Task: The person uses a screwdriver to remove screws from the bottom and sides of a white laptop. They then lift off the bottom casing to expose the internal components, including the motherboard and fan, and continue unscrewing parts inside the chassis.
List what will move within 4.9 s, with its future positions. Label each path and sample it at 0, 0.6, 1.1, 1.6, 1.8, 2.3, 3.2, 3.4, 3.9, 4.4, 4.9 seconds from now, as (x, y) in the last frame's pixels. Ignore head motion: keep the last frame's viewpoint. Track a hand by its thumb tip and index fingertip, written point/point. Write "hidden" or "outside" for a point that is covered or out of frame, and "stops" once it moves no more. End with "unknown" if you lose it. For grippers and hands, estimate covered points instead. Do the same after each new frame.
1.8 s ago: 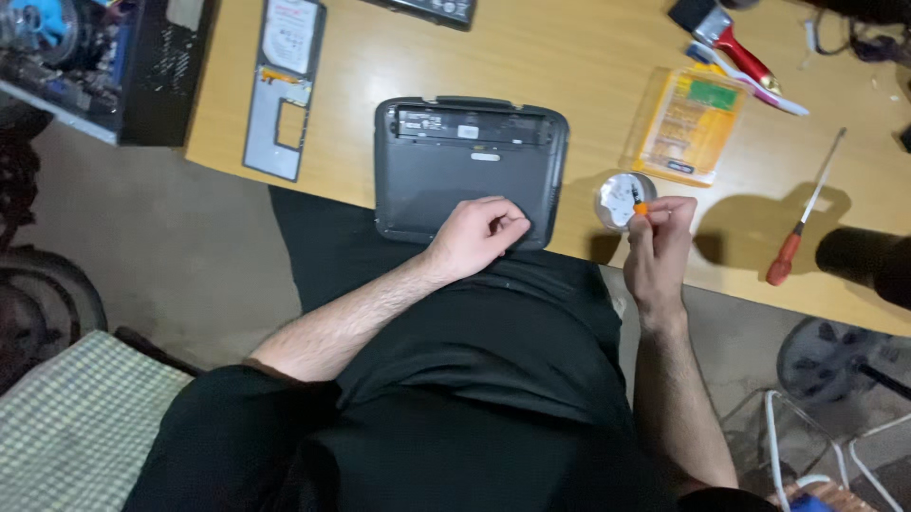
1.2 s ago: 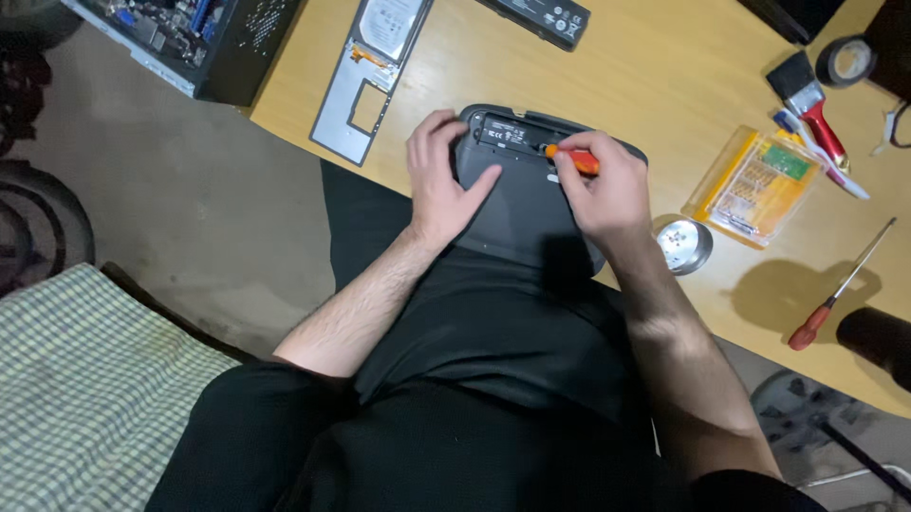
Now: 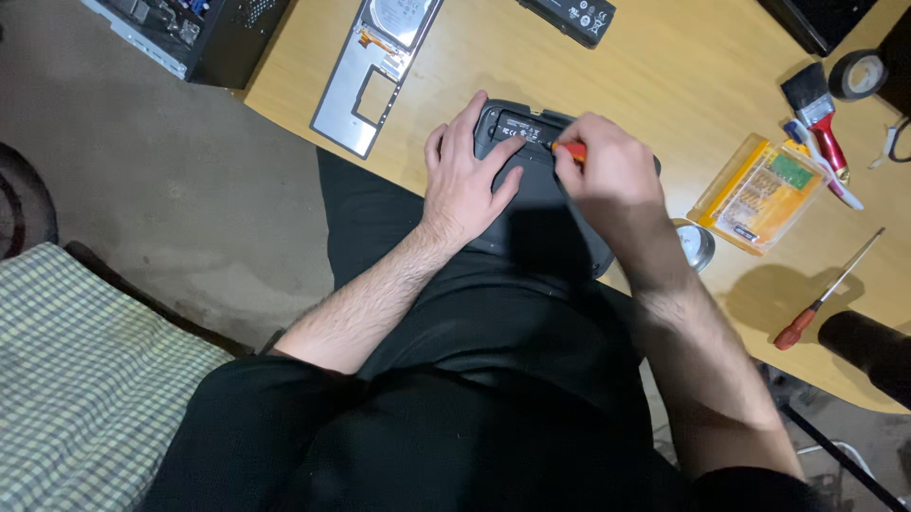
small orange-handled precision screwdriver: (568, 149) (558, 143) (549, 137) (560, 139) (564, 139) (556, 137) (576, 140) (580, 141) (613, 175) (674, 201) (750, 271)
left hand: (520, 171)/(522, 144) (516, 177)/(521, 149) (529, 185)/(538, 149) (527, 185)/(534, 158) (527, 188)/(531, 157) (523, 188)/(534, 160) (526, 186)/(532, 160) (525, 187)/(535, 162) (541, 183)/(542, 155) (610, 195)/(595, 193) (710, 275)/(702, 262)
right hand: (557, 155)/(567, 150) (542, 137)/(558, 112) (539, 149)/(545, 111) (558, 147)/(561, 124) (547, 146)/(564, 117) (558, 145)/(553, 122) (558, 146)/(566, 119) (573, 152)/(577, 131) (608, 176)/(611, 168) (670, 198)/(675, 195) (750, 268)/(751, 269)

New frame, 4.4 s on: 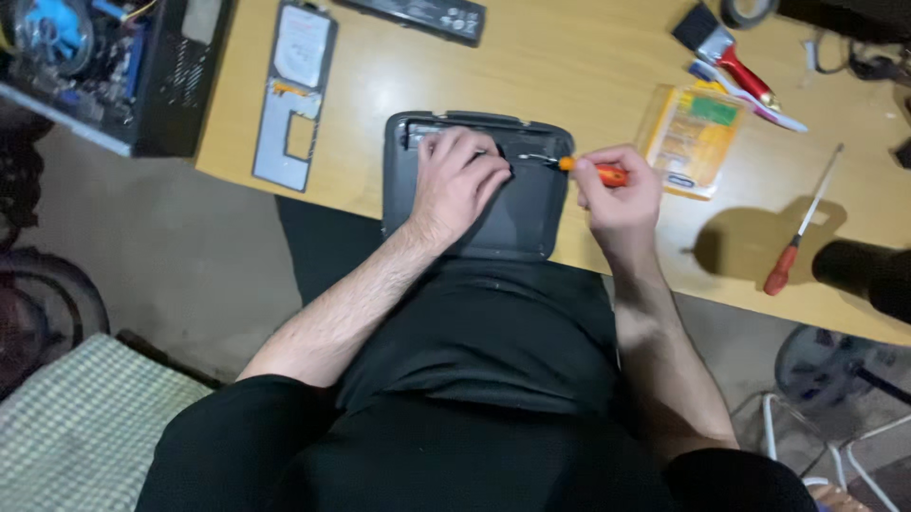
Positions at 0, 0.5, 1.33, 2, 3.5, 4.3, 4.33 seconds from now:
small orange-handled precision screwdriver: (587, 169) (687, 221) (445, 149) (429, 145) (402, 132) hidden hidden
left hand: (514, 175)/(502, 177) (642, 232)/(631, 221) (428, 193)/(405, 158) (434, 192)/(408, 152) (445, 195)/(415, 159) stops
right hand: (581, 166)/(587, 163) (686, 218)/(689, 219) (441, 158)/(441, 148) (425, 153)/(427, 148) (390, 148)/(402, 120) (401, 148)/(386, 128) (400, 148)/(393, 118)

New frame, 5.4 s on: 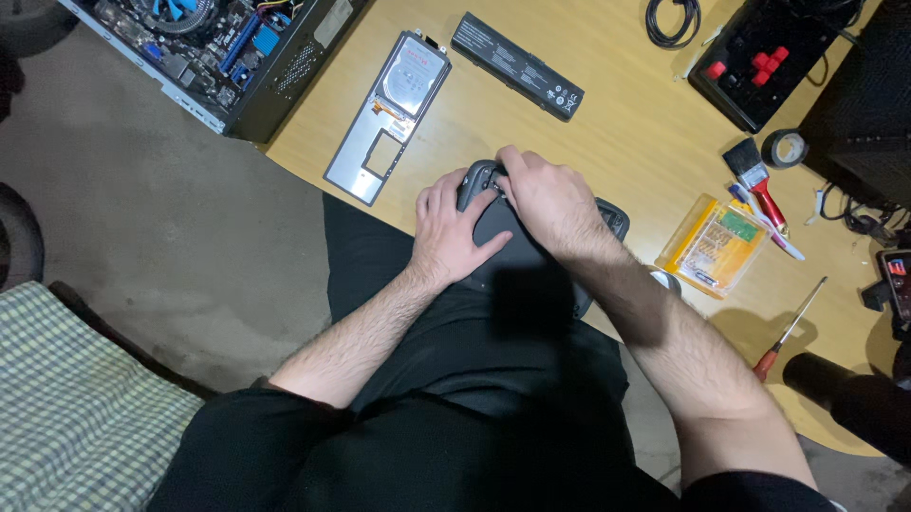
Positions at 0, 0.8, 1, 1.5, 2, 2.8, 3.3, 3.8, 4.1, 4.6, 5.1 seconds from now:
small orange-handled precision screwdriver: hidden (518, 192) (527, 198) (526, 208) (528, 207) (551, 229) (587, 273) (646, 308) (669, 319) (601, 304) (580, 309)
left hand: (513, 240)/(495, 197) (511, 238)/(496, 196) (510, 238)/(496, 196) (509, 238)/(496, 196) (506, 238)/(496, 197) (525, 211)/(515, 210) (555, 253)/(553, 270) (574, 288)/(575, 282) (572, 299)/(560, 301) (571, 302)/(561, 303) (551, 293)/(547, 293)
right hand: (507, 189)/(510, 172) (513, 202)/(509, 190) (517, 198)/(513, 193) (516, 208)/(513, 205) (523, 210)/(519, 202) (552, 235)/(544, 219) (557, 266)/(563, 258) (625, 293)/(625, 294) (641, 310)/(656, 312) (594, 311)/(593, 310) (560, 316)/(572, 294)

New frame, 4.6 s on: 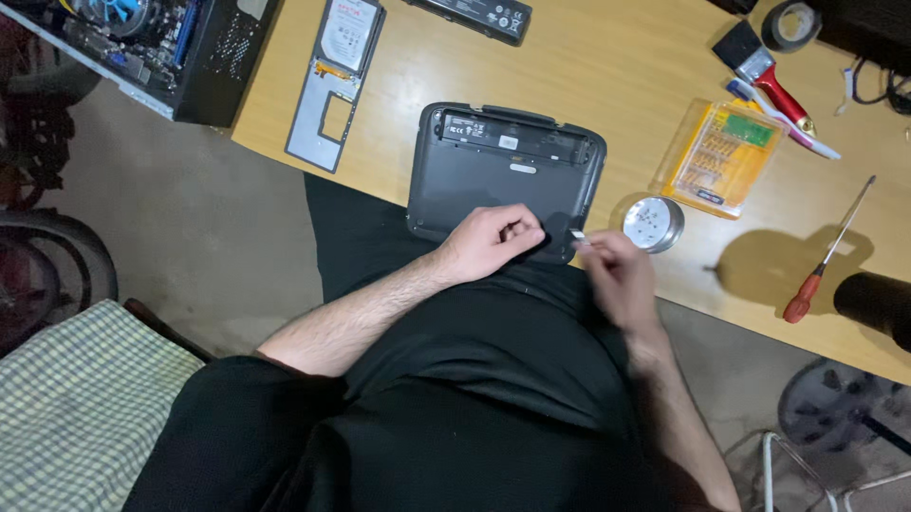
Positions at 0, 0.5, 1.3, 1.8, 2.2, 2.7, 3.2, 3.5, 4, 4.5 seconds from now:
small orange-handled precision screwdriver: (585, 242) (553, 246) (653, 222) (615, 231) (629, 238) (667, 246) (621, 228) (622, 209) (618, 190) (614, 189)
left hand: (541, 240)/(533, 244) (522, 236)/(520, 237) (398, 197)/(400, 193) (408, 216)/(410, 194) (410, 214)/(407, 193) (411, 211)/(407, 189) (441, 207)/(408, 147) (455, 169)/(419, 114) (494, 168)/(453, 96) (537, 175)/(501, 94)
right hand: (578, 250)/(578, 250) (532, 257)/(542, 231) (653, 217)/(640, 219) (622, 222)/(600, 224) (636, 227)/(619, 219) (672, 235)/(648, 224) (600, 223)/(592, 232) (588, 211)/(610, 218) (572, 203)/(606, 201) (571, 202)/(598, 199)

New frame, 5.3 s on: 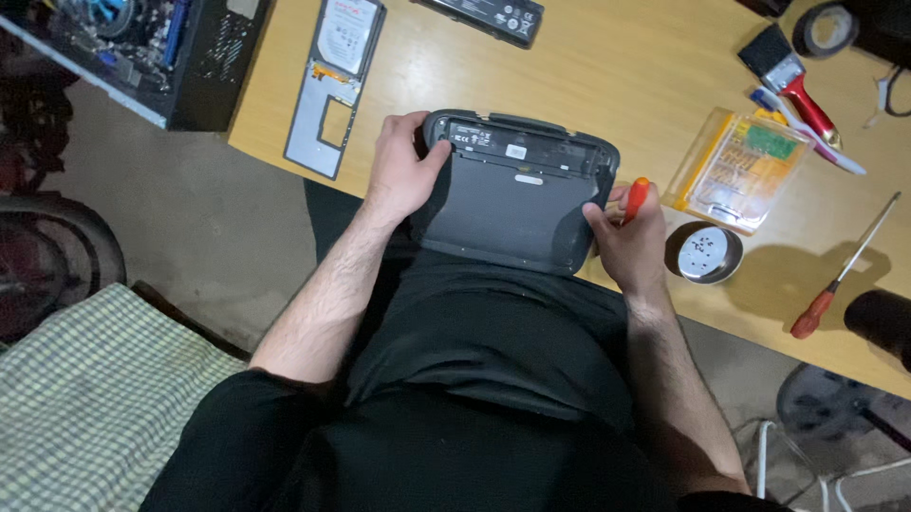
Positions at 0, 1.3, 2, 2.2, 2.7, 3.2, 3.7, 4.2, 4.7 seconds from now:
small laptop with dark grey shell and white interior: (514, 191) (601, 237) (584, 223) (583, 224) (537, 171) (517, 158) (512, 159) (514, 138) (507, 131)
small orange-handled precision screwdriver: (635, 201) (667, 252) (678, 234) (702, 237) (677, 225) (646, 218) (640, 229) (611, 223) (641, 201)
left hand: (446, 151)/(428, 123) (550, 371)/(585, 219) (486, 266)/(499, 208) (449, 187)/(455, 160) (530, 50)/(492, 54) unknown
right hand: (592, 207)/(623, 211) (605, 283)/(636, 258) (619, 261)/(652, 214) (630, 269)/(668, 213) (618, 239)/(661, 236) (594, 228)/(616, 214) (596, 245)/(632, 242) (565, 243)/(590, 229) (667, 197)/(632, 200)

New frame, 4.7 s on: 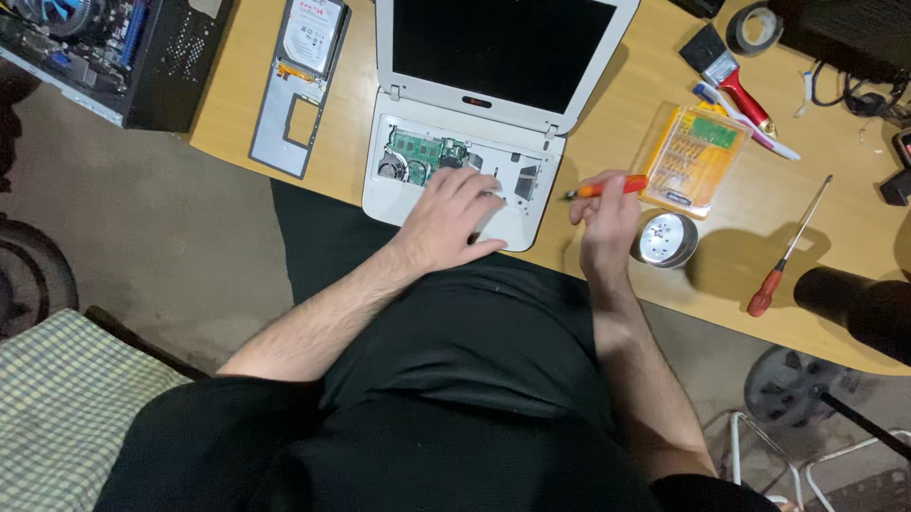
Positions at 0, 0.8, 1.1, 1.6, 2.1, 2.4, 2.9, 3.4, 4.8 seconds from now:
small orange-handled precision screwdriver: (602, 188) (606, 168) (600, 169) (595, 164) (612, 157) (603, 162) (576, 145) (599, 164) (568, 228)
right hand: (625, 182)/(593, 188) (581, 161)/(606, 162) (573, 164)/(599, 162) (571, 160)/(585, 156) (583, 155)/(599, 153) (580, 163)/(586, 151) (582, 156)/(578, 167) (581, 166)/(578, 158) (558, 228)/(548, 216)

